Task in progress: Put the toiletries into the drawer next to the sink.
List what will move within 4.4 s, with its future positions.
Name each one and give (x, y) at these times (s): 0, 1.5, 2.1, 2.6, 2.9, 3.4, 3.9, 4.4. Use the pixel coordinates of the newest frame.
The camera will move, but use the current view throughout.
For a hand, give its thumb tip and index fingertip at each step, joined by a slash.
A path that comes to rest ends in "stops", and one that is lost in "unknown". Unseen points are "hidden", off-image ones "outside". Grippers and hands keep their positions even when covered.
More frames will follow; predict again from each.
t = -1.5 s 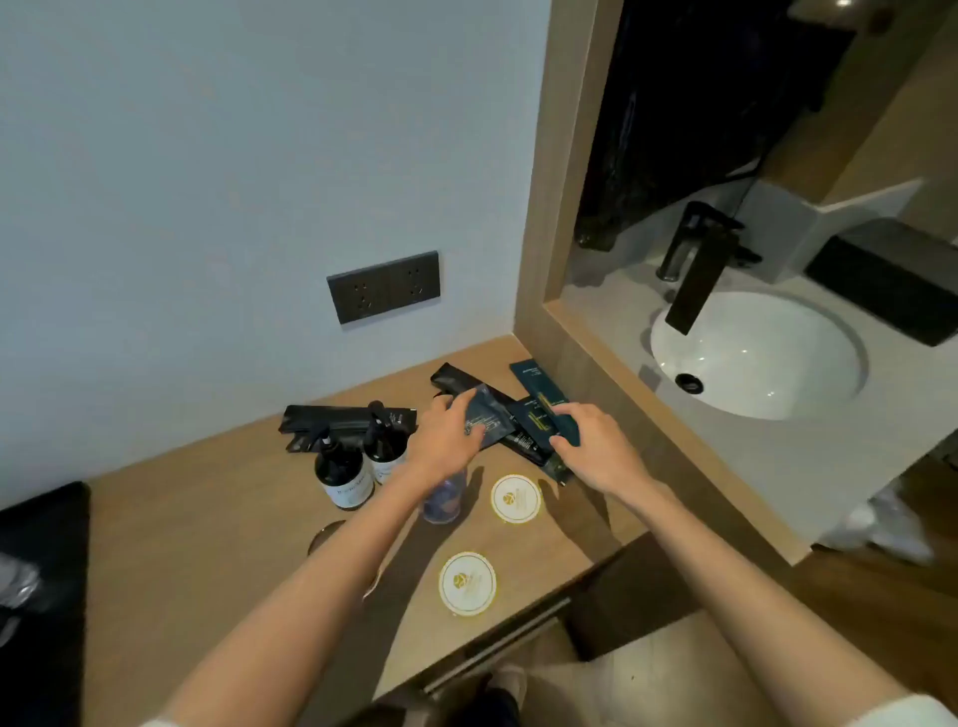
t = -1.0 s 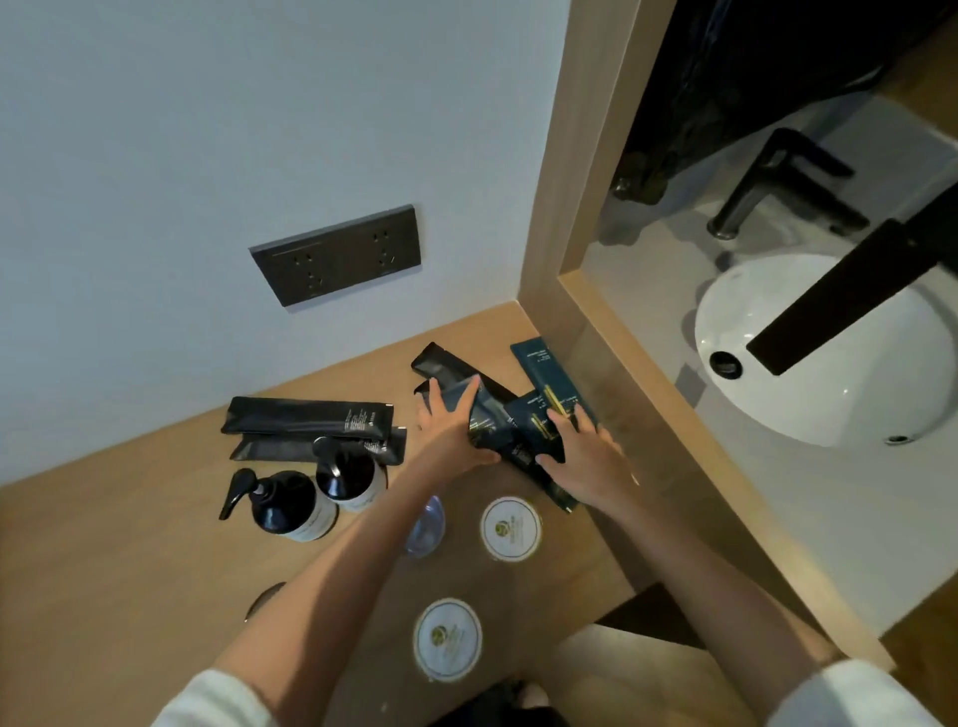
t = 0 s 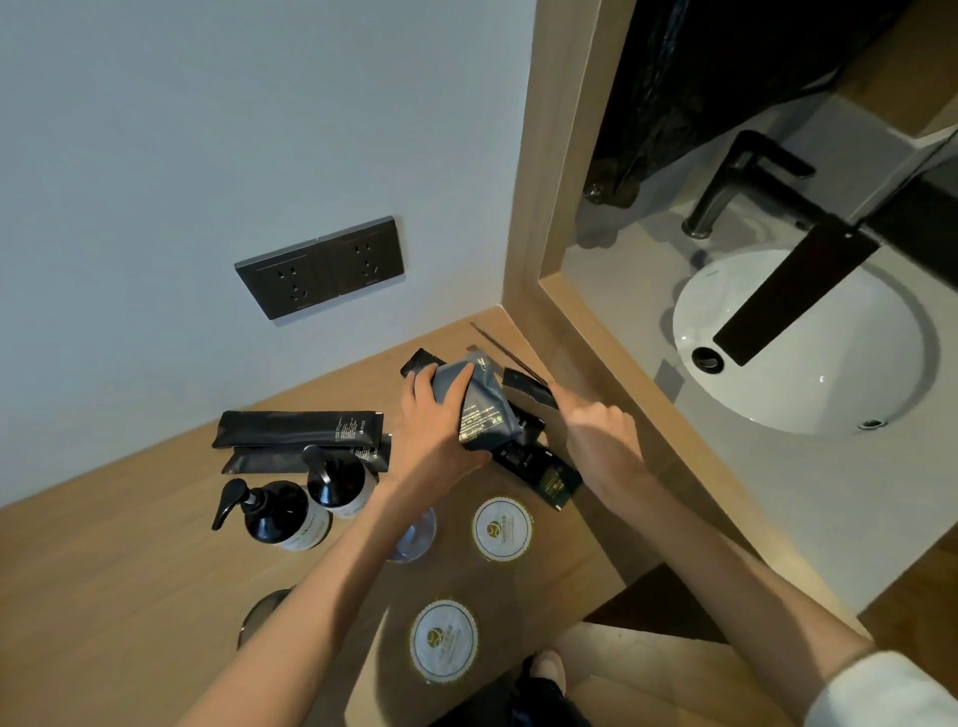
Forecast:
small teal sachet with gold text: (479, 403) outside outside outside outside outside outside outside
small teal sachet with yellow logo: (528, 387) outside outside outside outside outside outside outside
long teal packet: (518, 361) outside outside outside outside outside outside outside
left hand: (490, 448)/(464, 358) outside outside outside outside outside outside outside
right hand: (581, 426)/(553, 375) outside outside outside outside outside outside outside

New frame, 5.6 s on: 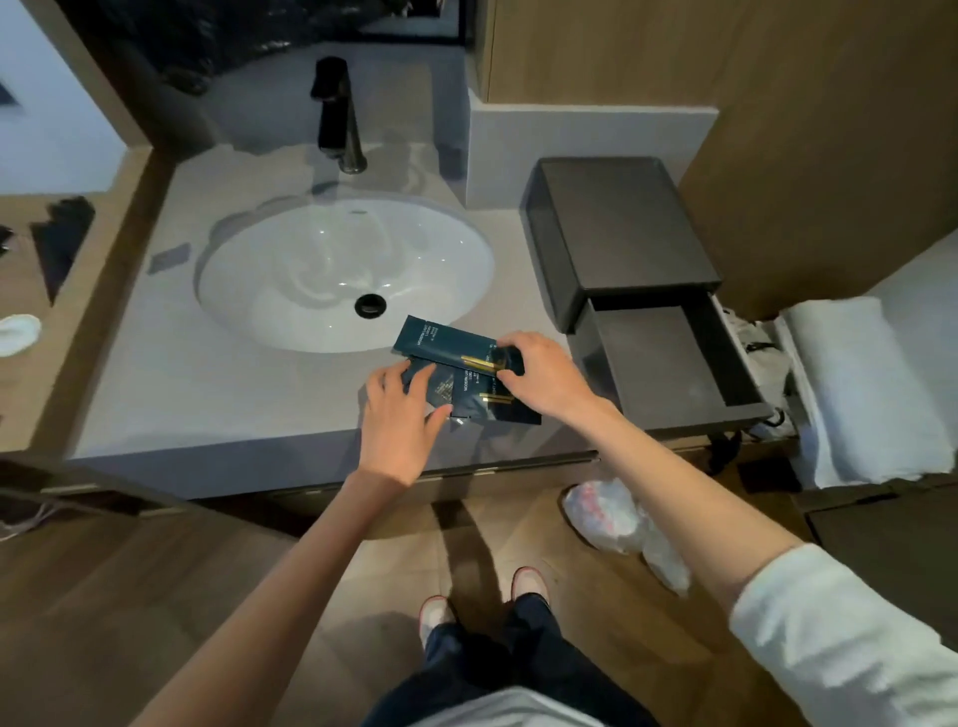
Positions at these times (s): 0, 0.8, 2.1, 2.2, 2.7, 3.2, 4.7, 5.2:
small teal sachet with gold text: (439, 390) (440, 381) (627, 351) (629, 351) (567, 346) (518, 363) (453, 370) (453, 370)
long teal packet: (467, 352) (476, 337) (716, 354) (710, 347) (662, 331) (664, 335) (682, 351) (682, 351)
left hand: (447, 401)/(425, 360) (425, 384)/(412, 349) (626, 316)/(638, 298) (628, 314)/(641, 297) (555, 319)/(565, 294) (500, 335)/(516, 313) (385, 363)/(384, 333) (131, 438)/(112, 395)
right hand: (499, 373)/(496, 345) (490, 375)/(500, 323) (740, 380)/(745, 347) (732, 373)/(738, 340) (675, 348)/(686, 321) (669, 375)/(654, 330) (472, 361)/(464, 323) (233, 399)/(208, 371)

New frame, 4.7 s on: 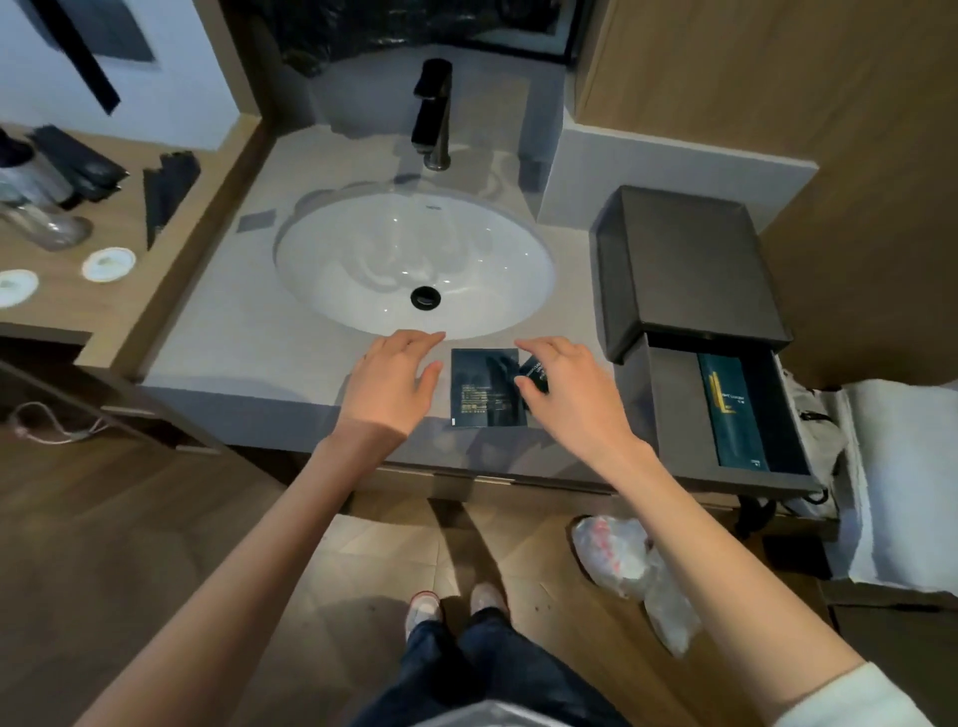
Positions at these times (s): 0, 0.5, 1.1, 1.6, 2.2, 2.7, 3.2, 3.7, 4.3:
long black packet: (178, 180) (178, 180) (178, 180) (173, 199) (240, 226) (248, 238) (228, 208) (166, 206) (242, 334)
long black packet: (154, 199) (154, 199) (154, 199) (154, 199) (142, 200) (166, 239) (158, 210) (50, 222) (68, 400)
long teal packet: hidden hidden (167, 268) (167, 268) (167, 268) (164, 269) (135, 241) (7, 277) outside
left hand: (435, 358)/(439, 329) (199, 382)/(191, 339) outside outside (118, 207)/(118, 192) (147, 219)/(156, 215) (128, 188)/(133, 187) outside outside/(27, 391)
right hand: (519, 372)/(517, 334) (292, 364)/(275, 334) outside (16, 204)/(43, 173) (147, 215)/(185, 204) (144, 231)/(183, 228) (130, 191)/(158, 184) (5, 214)/(49, 198) outside/(27, 376)

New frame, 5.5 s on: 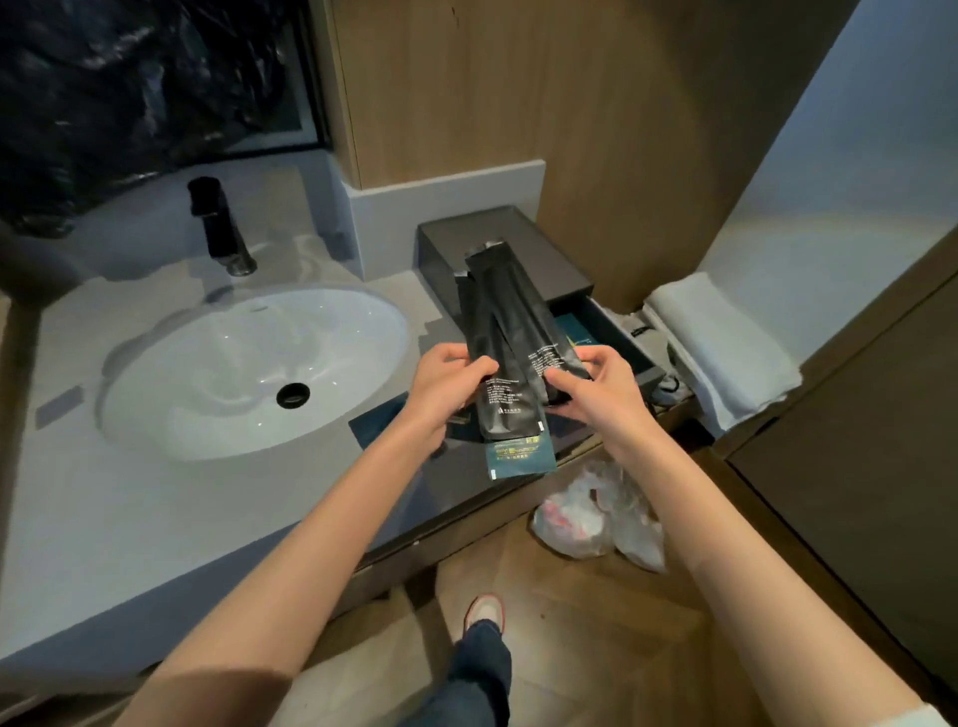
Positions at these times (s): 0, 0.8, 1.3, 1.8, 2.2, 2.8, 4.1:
long black packet: (524, 318) (560, 232) (628, 247) (674, 303) (630, 326) (595, 338) (575, 347)
long black packet: (493, 357) (485, 249) (549, 287) (585, 370) (560, 353) (558, 348) (544, 356)
long teal packet: (518, 451) (468, 324) (471, 277) stops
left hand: (495, 361)/(486, 354) (475, 256)/(468, 264) (533, 293)/(522, 284) (572, 384)/(575, 360) (571, 362)/(544, 340) (594, 381)/(567, 349) (557, 373)/(540, 339)
right hand: (547, 367)/(565, 356) (583, 268)/(592, 257) (656, 270)/(640, 257) (699, 310)/(686, 299) (654, 327)/(635, 318) (614, 349)/(595, 331) (598, 368)/(584, 360)

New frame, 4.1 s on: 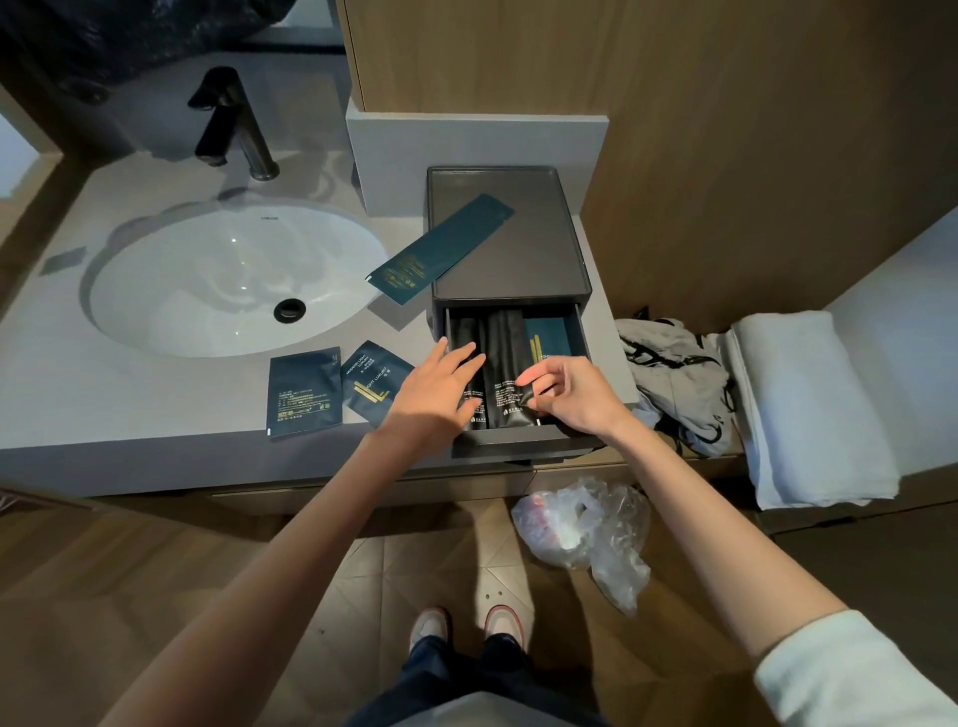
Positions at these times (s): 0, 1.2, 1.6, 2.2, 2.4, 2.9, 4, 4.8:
long teal packet: (440, 247) (440, 247) (440, 247) (483, 243) (511, 287) (575, 361) (543, 363) (556, 411)
left hand: (477, 392)/(481, 345) (480, 361)/(489, 329) (411, 275)/(368, 266) (419, 281)/(427, 260) (458, 349)/(486, 319) (505, 355)/(503, 320) (497, 399)/(492, 400) (508, 339)/(517, 339)
right hand: (536, 403)/(519, 388) (540, 371)/(527, 349) (520, 306)/(501, 285) (509, 239)/(497, 251) (518, 256)/(506, 263) (580, 349)/(573, 333) (571, 341)/(551, 355) (583, 403)/(586, 416)

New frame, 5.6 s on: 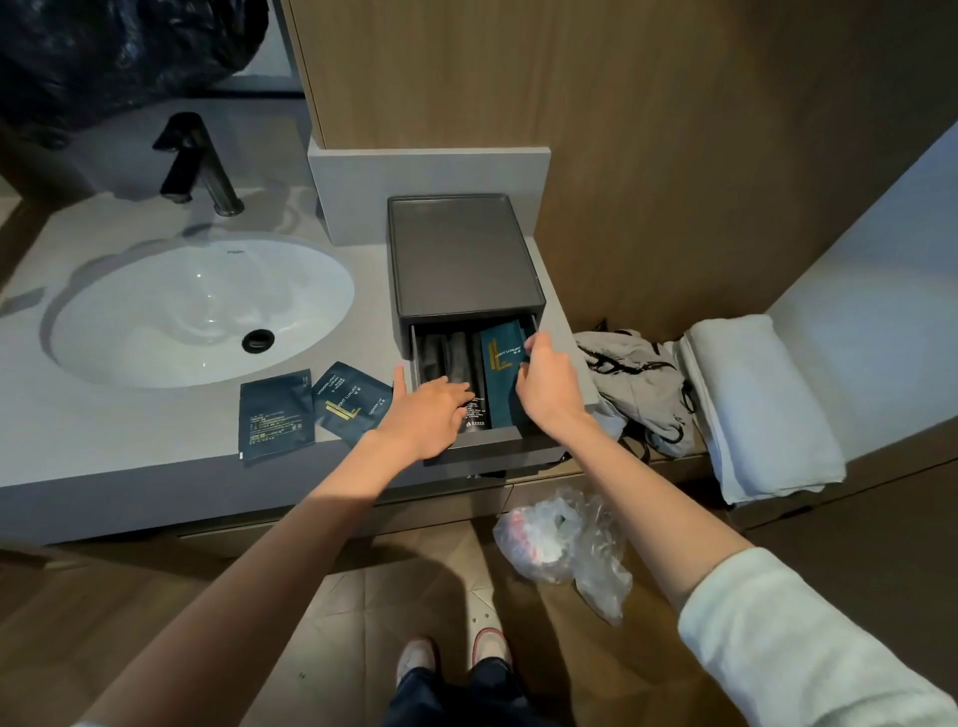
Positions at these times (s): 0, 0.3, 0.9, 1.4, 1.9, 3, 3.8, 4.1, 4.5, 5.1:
left hand: (464, 404)/(474, 386) (463, 401)/(474, 374) (464, 401)/(479, 372) (462, 409)/(475, 373) (433, 380)/(437, 341) outside outside outside outside outside
right hand: (530, 366)/(531, 348) (526, 384)/(509, 352) (488, 421)/(485, 359) (490, 419)/(486, 354) (497, 376)/(478, 344) outside outside outside outside outside

